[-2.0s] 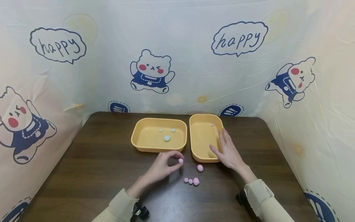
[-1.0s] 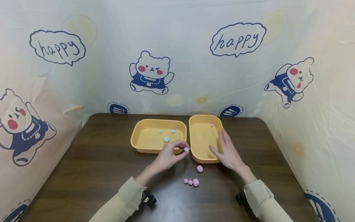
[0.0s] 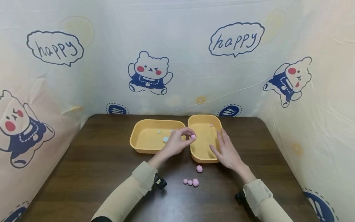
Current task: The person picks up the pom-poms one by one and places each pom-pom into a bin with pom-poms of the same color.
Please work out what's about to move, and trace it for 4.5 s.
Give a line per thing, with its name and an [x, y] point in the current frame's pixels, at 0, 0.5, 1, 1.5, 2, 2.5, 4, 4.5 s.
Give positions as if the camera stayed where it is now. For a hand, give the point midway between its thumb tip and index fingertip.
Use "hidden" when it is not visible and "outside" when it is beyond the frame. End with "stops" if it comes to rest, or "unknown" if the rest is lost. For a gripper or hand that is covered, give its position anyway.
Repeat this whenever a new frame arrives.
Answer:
small pink pom-pom: [194, 137] [196, 133] [200, 130] [203, 128] [203, 127] hidden [192, 133] [192, 133]
left hand: [190, 138] [193, 134] [197, 130] [199, 128] [200, 127] [198, 127] [180, 157] [179, 170]

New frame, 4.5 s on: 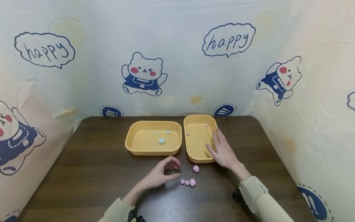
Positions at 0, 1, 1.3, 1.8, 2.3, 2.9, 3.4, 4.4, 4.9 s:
small pink pom-pom: [183, 182] [183, 182] [183, 182] [182, 181] [183, 180] [182, 176] [181, 173] [186, 163] [188, 158]
left hand: [175, 171] [178, 181] [178, 183] [178, 183] [178, 182] [178, 179] [177, 174] [182, 165] [184, 160]

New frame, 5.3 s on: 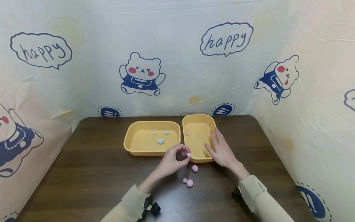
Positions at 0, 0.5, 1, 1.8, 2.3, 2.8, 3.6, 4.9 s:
small pink pom-pom: [189, 155] [191, 151] [192, 147] [194, 141] [194, 138] [195, 133] [196, 127] [198, 135]
left hand: [185, 157] [187, 153] [187, 149] [189, 143] [190, 139] [191, 135] [192, 128] [188, 134]

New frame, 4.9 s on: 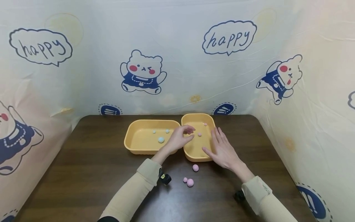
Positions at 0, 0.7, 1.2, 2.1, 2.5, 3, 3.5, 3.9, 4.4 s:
left hand: [189, 134] [182, 137] [178, 144] [172, 161] [175, 170] [178, 177] [179, 180] [179, 182] [181, 181]

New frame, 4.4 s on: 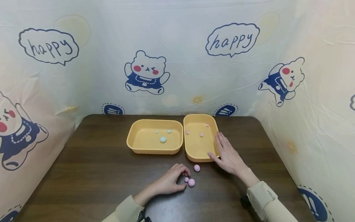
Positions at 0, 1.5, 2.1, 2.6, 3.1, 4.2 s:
small pink pom-pom: [186, 179] [184, 178] [183, 174] [184, 170] [185, 168] [193, 158]
left hand: [183, 181] [181, 181] [181, 177] [181, 174] [183, 171] [191, 161]

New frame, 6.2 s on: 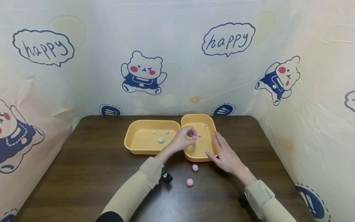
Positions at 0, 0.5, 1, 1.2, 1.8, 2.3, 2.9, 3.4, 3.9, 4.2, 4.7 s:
small pink pom-pom: [194, 137] [195, 134] [197, 132] hidden hidden hidden hidden [186, 137] stops
left hand: [191, 138] [192, 134] [194, 132] [194, 132] [193, 137] [191, 143] [188, 149] [184, 153] [181, 157] [182, 164] [181, 170]

